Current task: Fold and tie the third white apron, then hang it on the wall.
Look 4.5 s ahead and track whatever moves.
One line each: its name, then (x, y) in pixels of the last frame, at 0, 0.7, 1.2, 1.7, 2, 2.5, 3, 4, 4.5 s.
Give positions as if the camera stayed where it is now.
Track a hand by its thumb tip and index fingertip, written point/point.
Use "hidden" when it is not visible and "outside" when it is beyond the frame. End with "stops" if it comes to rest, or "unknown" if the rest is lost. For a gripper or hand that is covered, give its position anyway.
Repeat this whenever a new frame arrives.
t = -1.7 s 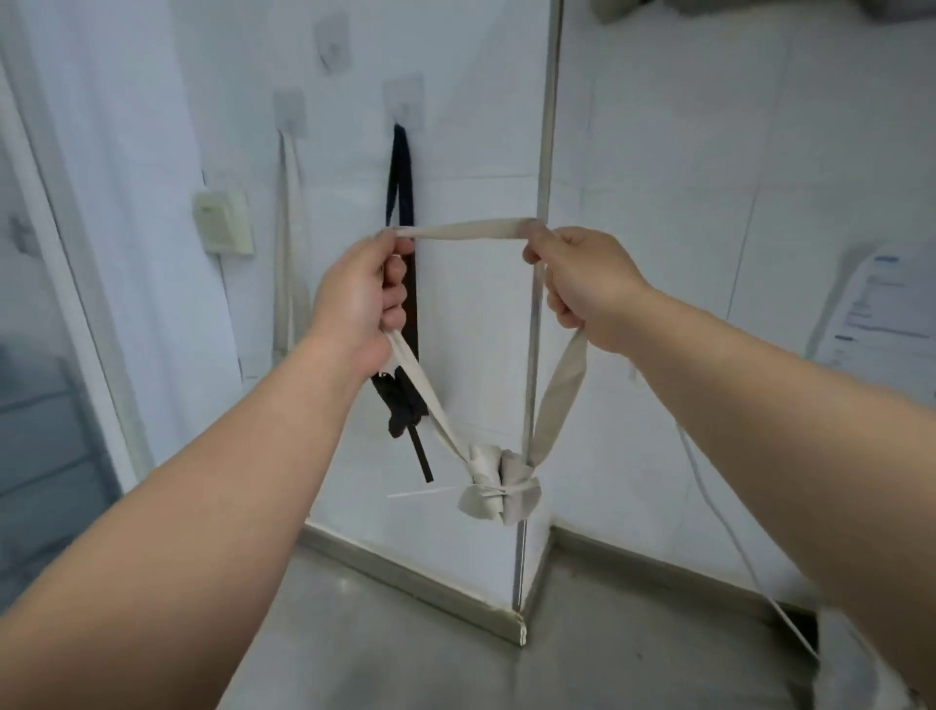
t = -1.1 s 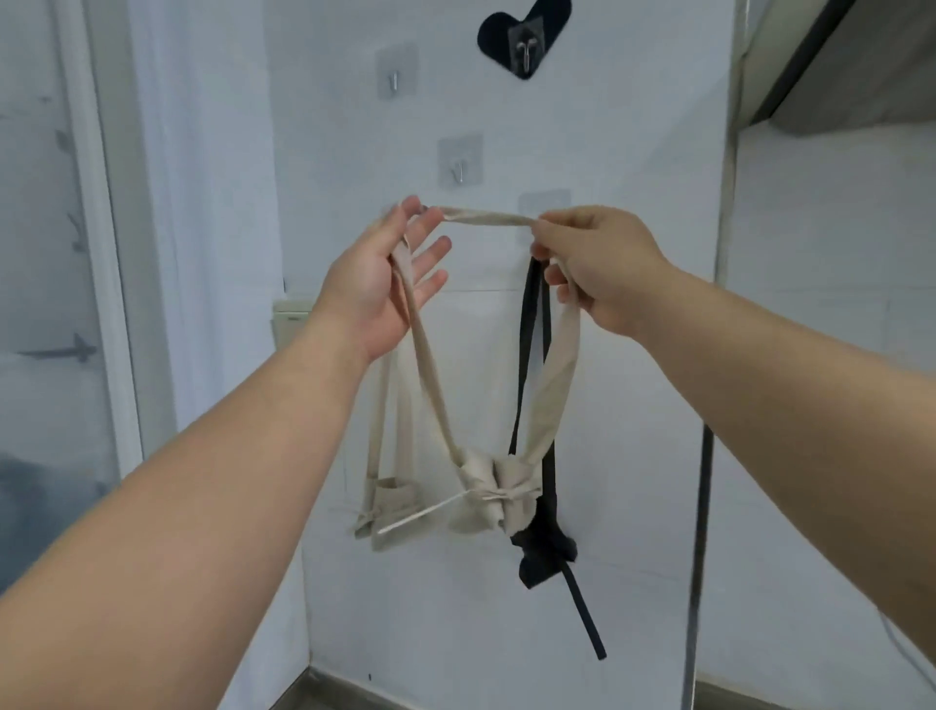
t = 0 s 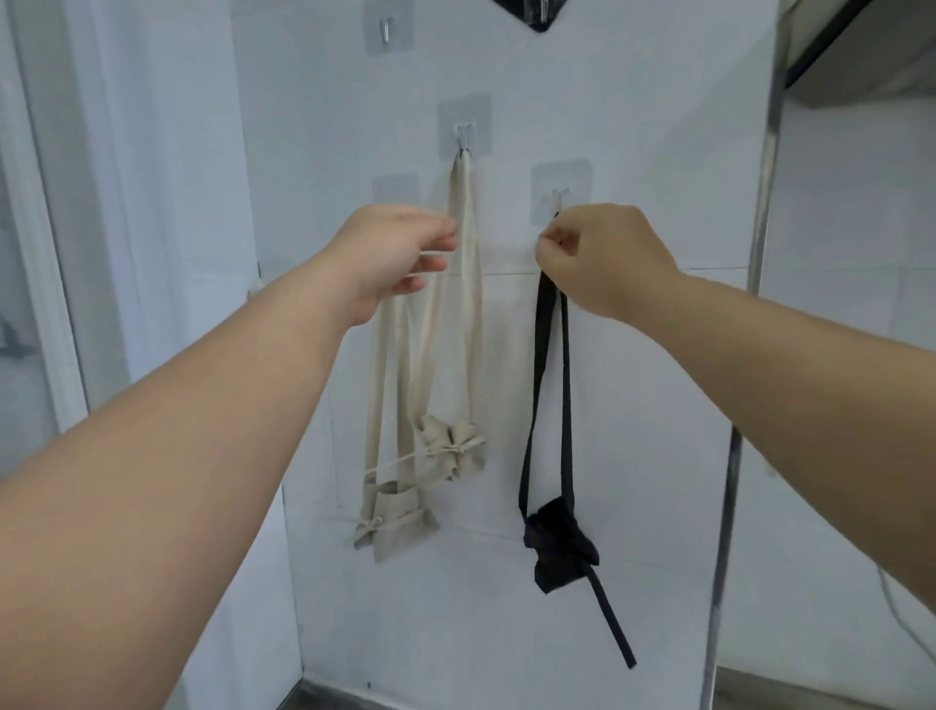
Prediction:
left hand: (457, 228)/(459, 234) outside outside outside outside outside outside outside unknown
right hand: (549, 231)/(544, 250) outside unknown

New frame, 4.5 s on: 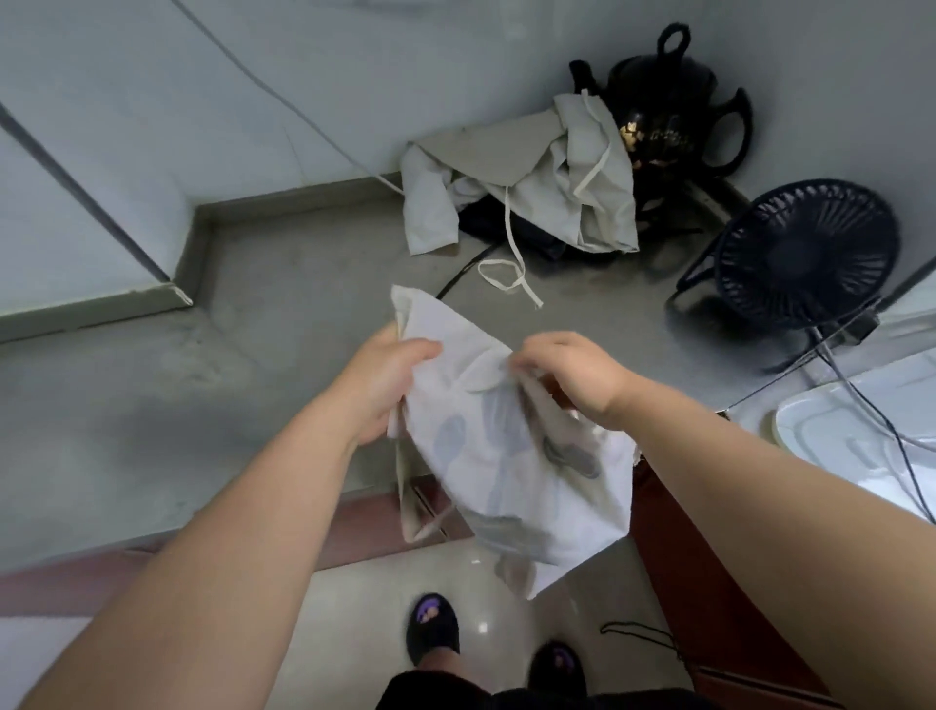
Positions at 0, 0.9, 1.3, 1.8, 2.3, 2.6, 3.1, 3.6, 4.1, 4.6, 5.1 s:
white apron with utensil print: (509, 447) (273, 624) (270, 602) (253, 564) (265, 516) (250, 441) (322, 316) (363, 364) (371, 382) (354, 377) (353, 375)
left hand: (441, 347)/(452, 337) (130, 573)/(132, 554) outside outside outside outside (101, 71)/(91, 46) (240, 265)/(241, 254) (262, 346)/(255, 348) (215, 337)/(225, 319) (249, 352)/(261, 331)
right hand: (500, 354)/(515, 374) (133, 607)/(139, 594) (253, 470)/(290, 483) (286, 408)/(326, 443) (280, 355)/(258, 375) (215, 161)/(193, 159) (305, 35)/(299, 26) (318, 226)/(334, 184) (290, 383)/(283, 328) (287, 332)/(287, 301) (289, 322)/(302, 292)

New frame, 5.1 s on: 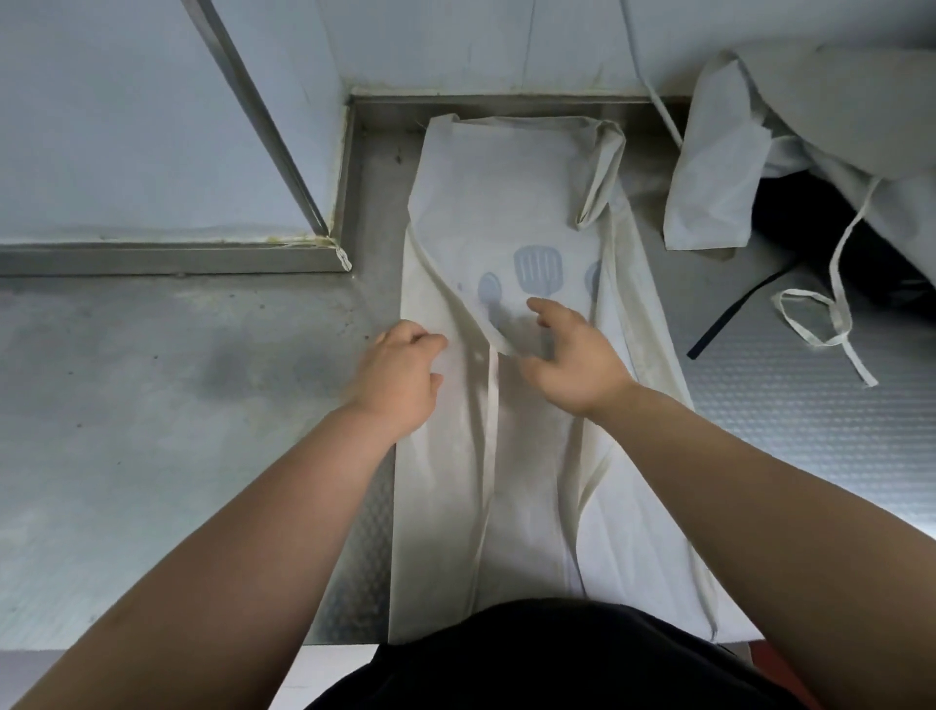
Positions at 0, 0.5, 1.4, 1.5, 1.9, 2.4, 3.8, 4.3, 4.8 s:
white apron with utensil print: (526, 388) (544, 384) (545, 367) (549, 365) (550, 372) (558, 379) (546, 408) (546, 400) (547, 396)
left hand: (434, 368)/(446, 332) (518, 362)/(510, 307) (553, 349)/(535, 335) (553, 349)/(536, 335) (535, 359)/(533, 332) (549, 429)/(522, 367) (536, 525)/(504, 498) (534, 487)/(508, 469) (536, 480)/(516, 462)
right hand: (515, 351)/(525, 295) (608, 369)/(625, 383) (598, 348)/(608, 296) (612, 361)/(634, 303) (626, 333)/(647, 309) (625, 433)/(642, 367) (548, 490)/(586, 501) (583, 474)/(597, 505) (565, 483)/(563, 479)

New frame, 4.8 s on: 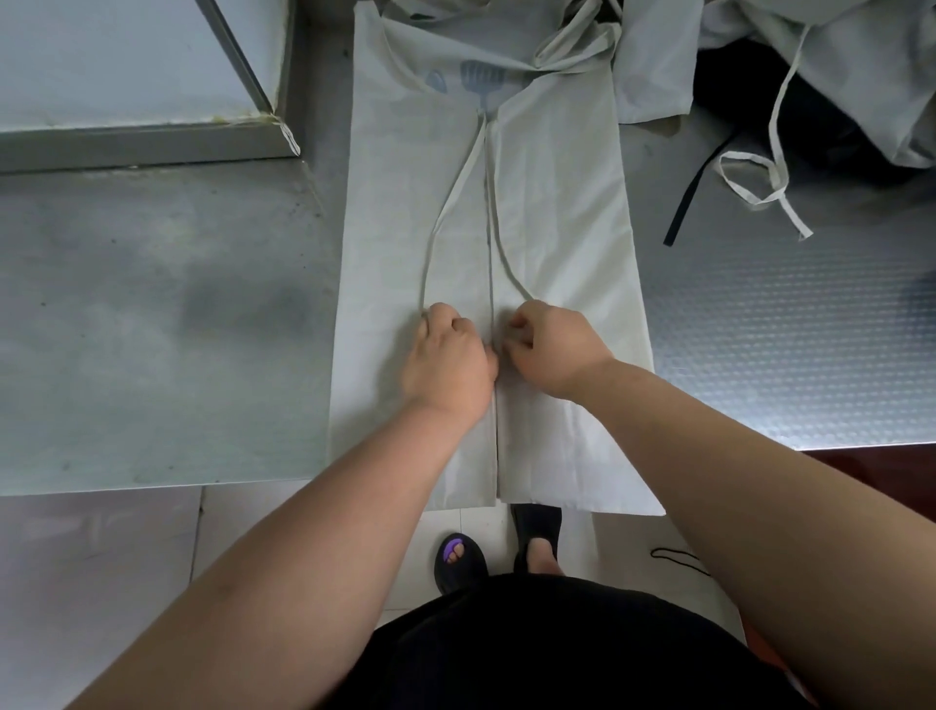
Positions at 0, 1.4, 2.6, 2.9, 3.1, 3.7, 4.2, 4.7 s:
white apron with utensil print: (490, 252) (493, 225) (494, 223) (491, 228) (489, 226) (490, 237) (489, 239) (485, 259)
left hand: (482, 332)/(466, 325) (477, 146)/(494, 135) (381, 143)/(380, 127) (292, 151)/(285, 134) (314, 170)/(310, 152) (431, 301)/(407, 265) (406, 399)/(423, 380) (399, 484)/(429, 434)
right hand: (511, 335)/(511, 336) (501, 161)/(484, 158) (514, 134)/(524, 89) (502, 157)/(512, 131) (511, 170)/(517, 135) (496, 290)/(496, 245) (521, 369)/(523, 359) (545, 462)/(536, 421)

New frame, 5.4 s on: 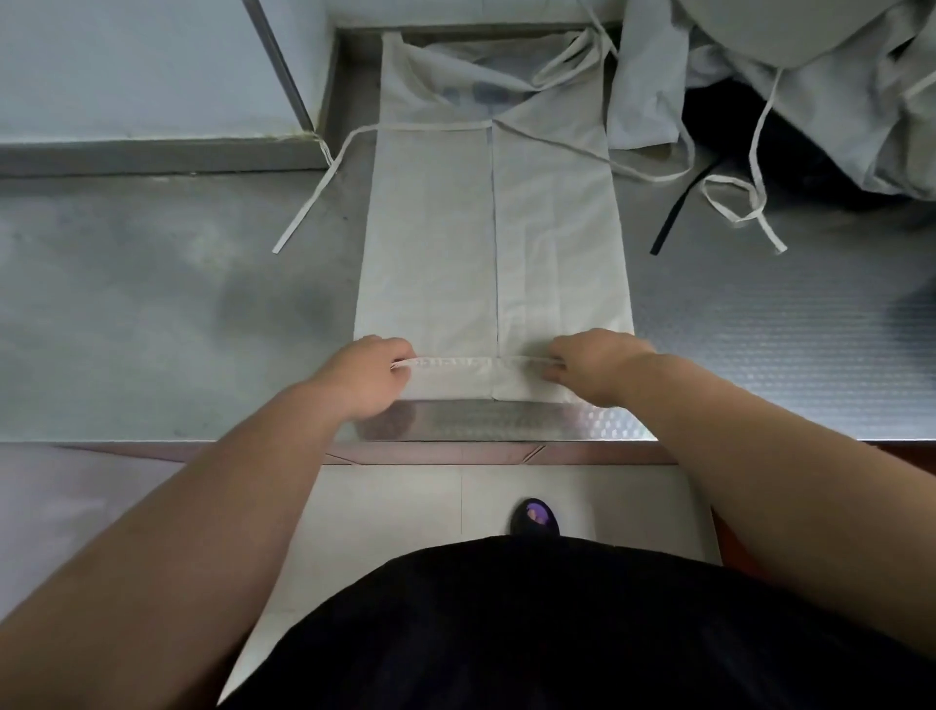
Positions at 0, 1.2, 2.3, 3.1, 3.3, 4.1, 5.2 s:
white apron with utensil print: (494, 217) (503, 201) (501, 200) (503, 182) (502, 180) (500, 161) (497, 179)
left hand: (402, 363)/(412, 369) (402, 360)/(427, 352) (387, 336)/(415, 325) (382, 296)/(384, 298) (379, 302)/(375, 276) (388, 259)/(388, 257) (378, 272)/(368, 251)
right hand: (543, 360)/(553, 364) (586, 348)/(577, 335) (590, 340)/(586, 313) (622, 297)/(637, 283) (621, 288)/(624, 261) (614, 254)/(632, 233) (608, 261)/(621, 232)

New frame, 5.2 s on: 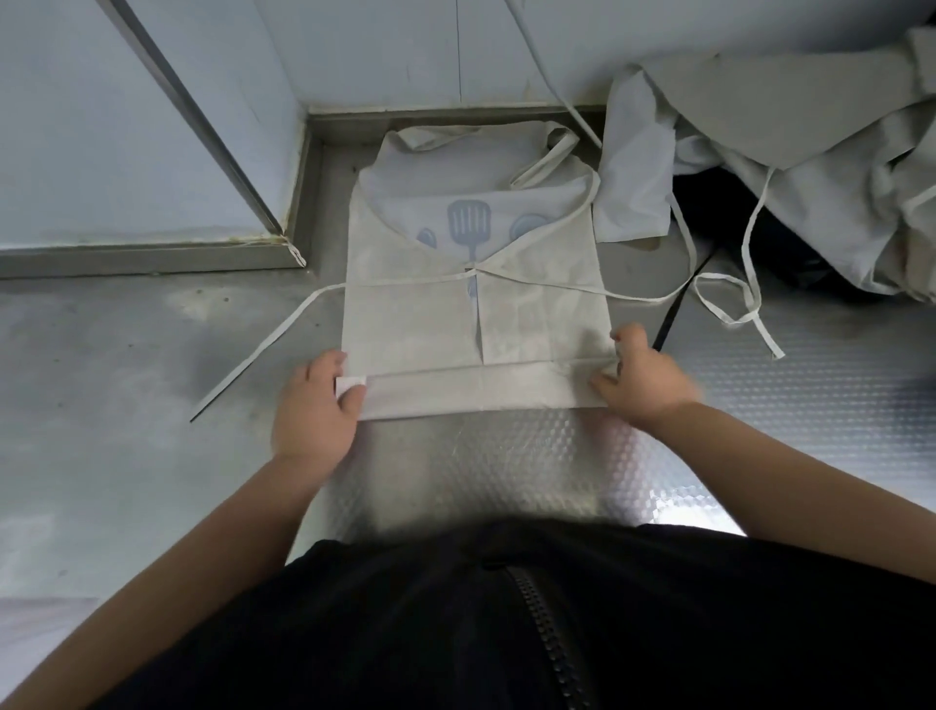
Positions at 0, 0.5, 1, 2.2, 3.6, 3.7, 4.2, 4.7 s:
white apron with utensil print: (477, 285) (482, 285) (477, 289) (471, 307) (465, 347) stops
left hand: (352, 387)/(342, 361) (395, 421)/(389, 395) (357, 395)/(374, 367) (371, 415)/(384, 390) (355, 415)/(355, 407) (348, 431)/(360, 369) (403, 447)/(403, 407) (425, 432)/(422, 362)
right hand: (597, 371)/(610, 336) (565, 389)/(579, 391) (596, 410)/(587, 386) (559, 427)/(560, 371) (561, 413)/(578, 390) (562, 418)/(543, 400) (540, 410)/(555, 398) (503, 437)/(509, 369)

